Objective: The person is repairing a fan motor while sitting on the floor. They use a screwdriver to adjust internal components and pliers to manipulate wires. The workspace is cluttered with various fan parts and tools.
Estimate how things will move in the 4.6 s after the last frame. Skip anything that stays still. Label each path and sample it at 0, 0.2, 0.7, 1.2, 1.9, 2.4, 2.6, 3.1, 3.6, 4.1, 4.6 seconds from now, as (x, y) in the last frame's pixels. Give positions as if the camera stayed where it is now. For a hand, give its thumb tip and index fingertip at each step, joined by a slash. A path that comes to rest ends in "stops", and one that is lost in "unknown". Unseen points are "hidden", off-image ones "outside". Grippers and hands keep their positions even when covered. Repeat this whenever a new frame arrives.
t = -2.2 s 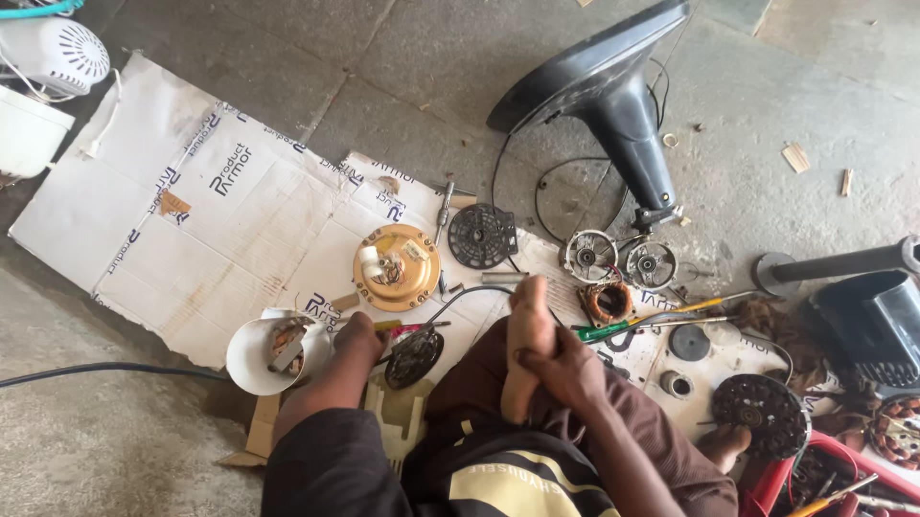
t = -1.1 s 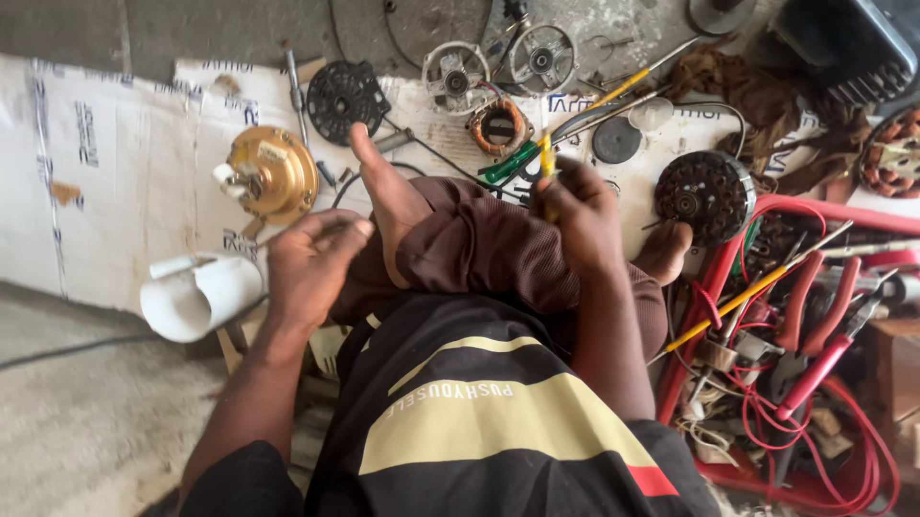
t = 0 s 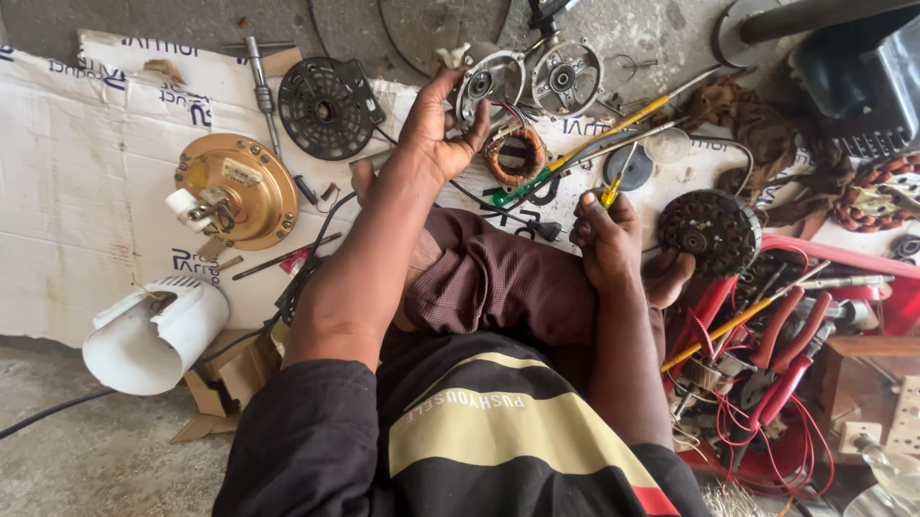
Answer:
small yellow screwdriver: (611, 191) (609, 185) (603, 141) (593, 125) (581, 153) (585, 149) (584, 144) (570, 153) hidden hidden hidden
round silver motor end cover: (490, 89) (502, 110) (523, 153) (521, 154) (521, 151) (520, 152) (523, 150) (521, 151) (522, 164) (513, 150) (516, 145)
cream plastic oscillation gearbox: (453, 59) (514, 84) (551, 143) (549, 139) (548, 153) (547, 154) (550, 153) (546, 157) (550, 161) (537, 147) (537, 142)
left hand: (460, 68)/(474, 84) (506, 127)/(495, 94) (530, 179)/(520, 123) (516, 133)/(508, 129) (514, 132)/(515, 126) (515, 134)/(513, 129) (516, 137)/(513, 131) (518, 139)/(517, 133) (517, 141)/(518, 138) (510, 121)/(513, 124) (509, 114)/(511, 117)
right hand: (588, 197)/(593, 196) (591, 189)/(587, 185) (561, 150)/(573, 134) (567, 146)/(584, 119) (575, 157)/(575, 143) (574, 156)/(577, 142) (577, 154)/(580, 136) (562, 158)/(567, 180) (558, 149)/(572, 168) (556, 143)/(571, 140) (555, 122)/(569, 139)

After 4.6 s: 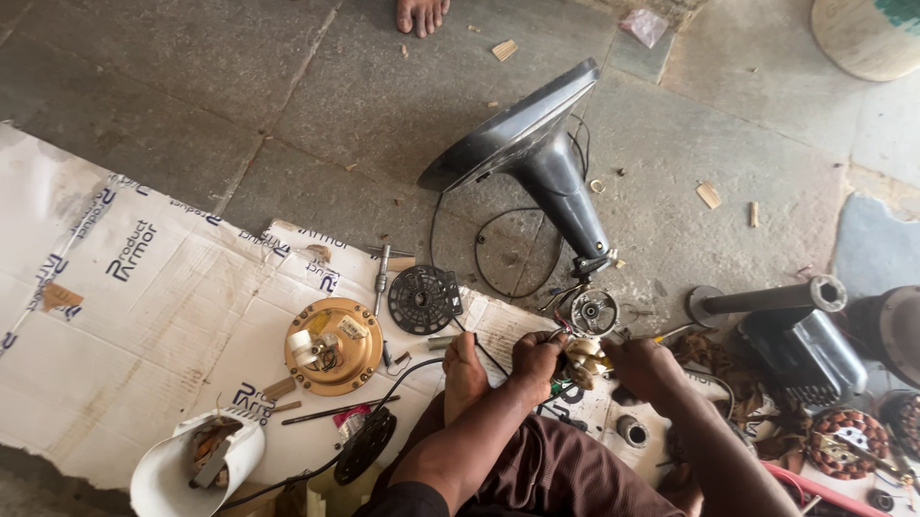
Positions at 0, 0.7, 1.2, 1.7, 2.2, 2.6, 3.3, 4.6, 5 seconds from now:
small yellow screwdriver: hidden hidden (647, 379) (640, 378) (624, 382) (619, 381) (610, 381) hidden (607, 377)
round silver motor end cover: (565, 359) (570, 359) (569, 350) (564, 345) (557, 362) (561, 371) (564, 372) (564, 353) (548, 349)
cream plastic oscillation gearbox: (584, 360) (589, 358) (588, 358) (581, 355) (577, 369) (580, 370) (582, 371) (575, 367) (560, 362)
left hand: (565, 335)/(565, 337) (570, 336)/(570, 339) (569, 333)/(568, 328) (564, 331)/(564, 329) (554, 340)/(556, 337) (563, 346)/(564, 346) (567, 345)/(558, 346) (562, 337)/(568, 338) (543, 337)/(547, 333)
right hand: (607, 350)/(614, 365) (598, 361)/(612, 367) (646, 387)/(644, 372) (638, 382)/(638, 372) (626, 387)/(626, 393) (614, 393)/(629, 411) (622, 396)/(624, 384) (632, 387)/(634, 396) (619, 390)/(614, 381)

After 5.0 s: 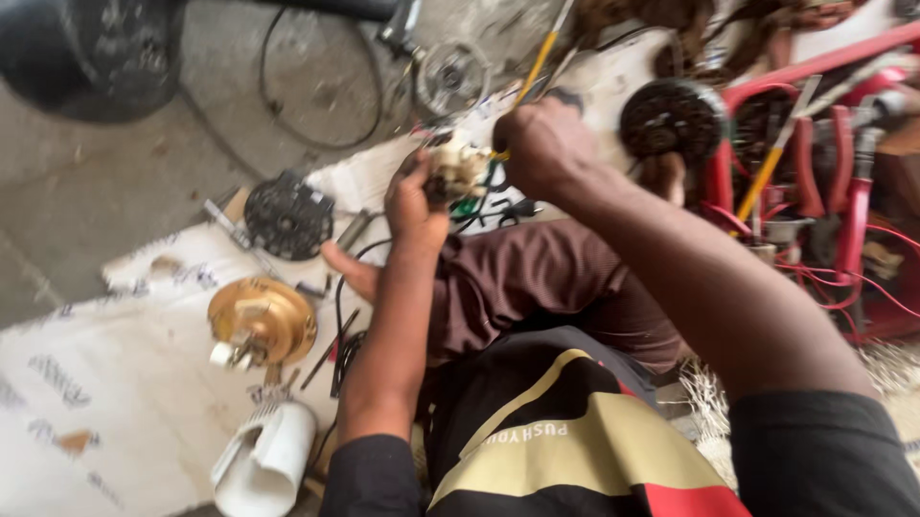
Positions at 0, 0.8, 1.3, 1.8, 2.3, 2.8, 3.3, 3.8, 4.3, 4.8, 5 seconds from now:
small yellow screwdriver: (499, 155) (508, 167) (511, 169) (511, 168) (504, 181) stops
right hand: (517, 159)/(510, 150) (522, 174)/(505, 164) (525, 173)/(507, 163) (522, 172)/(510, 165) (510, 180)/(530, 198) (515, 184)/(534, 194) (536, 186)/(539, 190) (536, 192)/(545, 202) (532, 167)/(517, 172) (526, 179)/(534, 192) (514, 189)/(535, 186)

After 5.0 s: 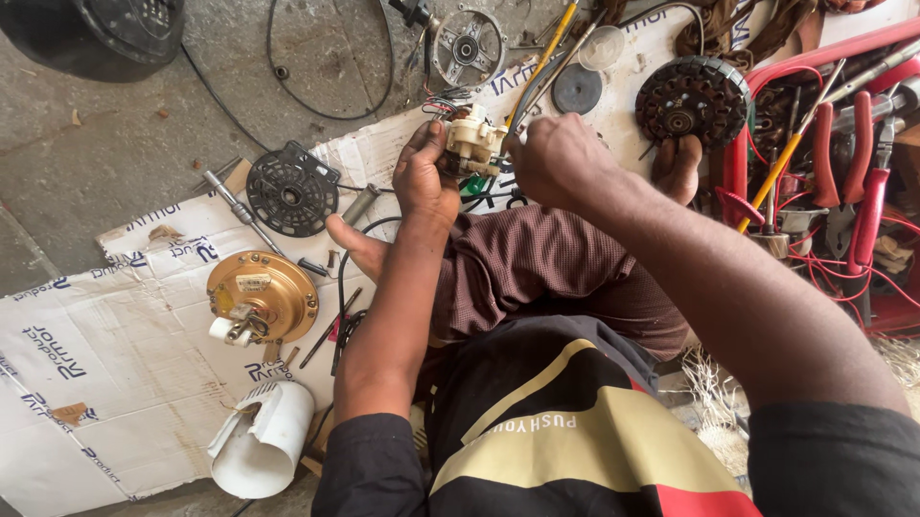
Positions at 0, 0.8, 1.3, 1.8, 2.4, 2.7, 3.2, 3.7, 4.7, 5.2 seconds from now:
small yellow screwdriver: (510, 159) (519, 156) (519, 157) (538, 109) (505, 142) (512, 137) (510, 146) (493, 160) (461, 152) (468, 156)
round silver motor end cover: (453, 144) (452, 142) (453, 145) (450, 143) (453, 144) (448, 138) (436, 146) (430, 142) stops
left hand: (435, 129)/(435, 121) (434, 130)/(433, 120) (434, 130)/(434, 120) (433, 130)/(431, 121) (437, 125)/(435, 117) (421, 133)/(415, 122) (476, 160)/(468, 158) (478, 160)/(453, 149) stops
right hand: (518, 163)/(539, 161) (539, 139)/(523, 141) (531, 149)/(518, 148) (521, 163)/(534, 117) (478, 174)/(490, 114) (476, 174)/(491, 109) (480, 179)/(489, 124) (497, 176)/(497, 142) (462, 150)/(469, 148) (474, 155)/(487, 155)

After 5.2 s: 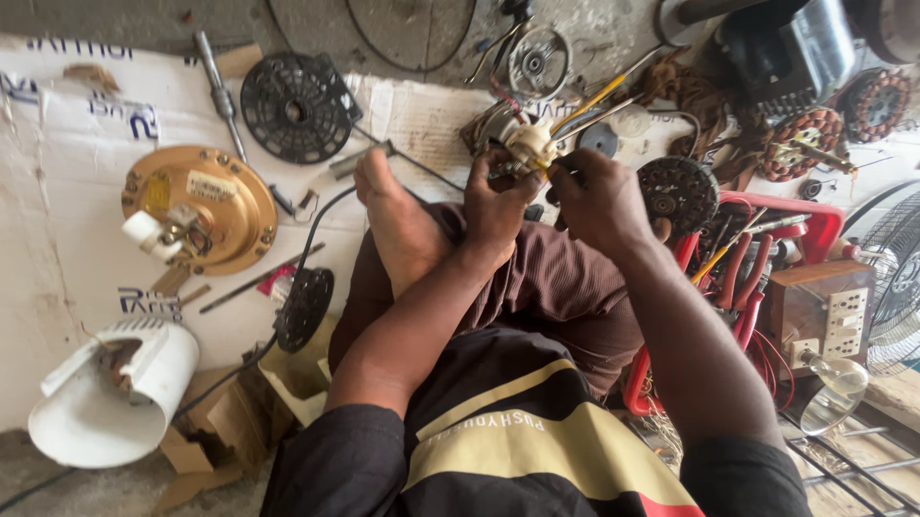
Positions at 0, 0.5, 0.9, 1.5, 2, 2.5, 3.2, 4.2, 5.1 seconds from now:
small yellow screwdriver: (545, 168) (576, 164) (581, 163) (571, 159) (572, 162) (564, 162) (667, 184) (590, 186) (556, 150)
round silver motor end cover: (502, 132) (493, 123) (498, 118) (511, 119) (508, 124) (506, 130) (522, 131) (522, 131) (499, 140)
cream plastic oscillation gearbox: (529, 144) (532, 140) (536, 137) (546, 141) (544, 144) (540, 146) (532, 145) (95, 262) (125, 279)
left hand: (539, 175)/(516, 156) (548, 176)/(523, 147) (551, 177)/(525, 146) (558, 174)/(531, 149) (557, 177)/(529, 152) (557, 180)/(529, 154) (524, 176)/(523, 145) (78, 267)/(84, 251) (94, 306)/(95, 298)
right hand: (557, 170)/(560, 174) (578, 170)/(578, 173) (579, 172)/(577, 171) (581, 159)/(578, 170) (581, 163)/(581, 165) (572, 164)/(581, 162) (676, 200)/(677, 187) (593, 227)/(600, 202) (504, 192)/(585, 119)

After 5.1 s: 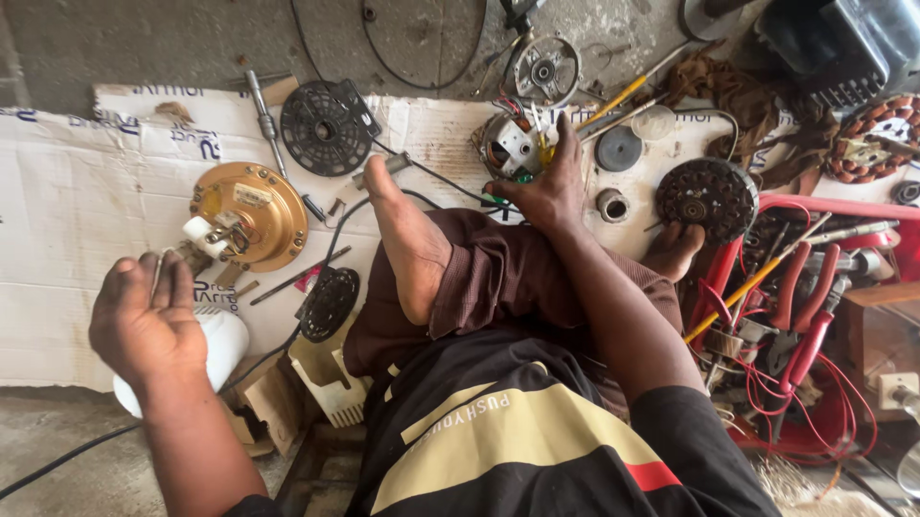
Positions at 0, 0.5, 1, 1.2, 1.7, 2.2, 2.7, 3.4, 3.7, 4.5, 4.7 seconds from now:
small yellow screwdriver: (543, 146) (563, 131) (581, 123) (537, 129) (588, 152) (553, 157) (596, 131) (499, 138) (492, 154) (489, 140) hidden
round silver motor end cover: (510, 146) (527, 125) (514, 120) (509, 118) (487, 102) (491, 104) (470, 122) (478, 126) (477, 134) (482, 147) (484, 149)
small copper-wound stator: (492, 144) (492, 144) (492, 144) (492, 144) (492, 144) (514, 157) (536, 161) (545, 141) stops
left hand: (133, 267)/(138, 263) (339, 193)/(330, 171) (493, 170)/(490, 167) (465, 137)/(464, 133) (474, 91)/(465, 106) (458, 68)/(469, 82) (424, 91)/(454, 113) (440, 123)/(464, 123) (429, 100)/(463, 110) (448, 105)/(461, 113) (451, 102)/(462, 111)
right hand: (494, 188)/(571, 116) (508, 169)/(568, 106) (542, 124)/(552, 125) (500, 160)/(525, 125) (548, 148)/(564, 150) (523, 167)/(570, 155) (556, 151)/(590, 134) (504, 148)/(502, 133) (497, 156)/(493, 142) (500, 140)/(496, 131) (491, 145)/(484, 132)

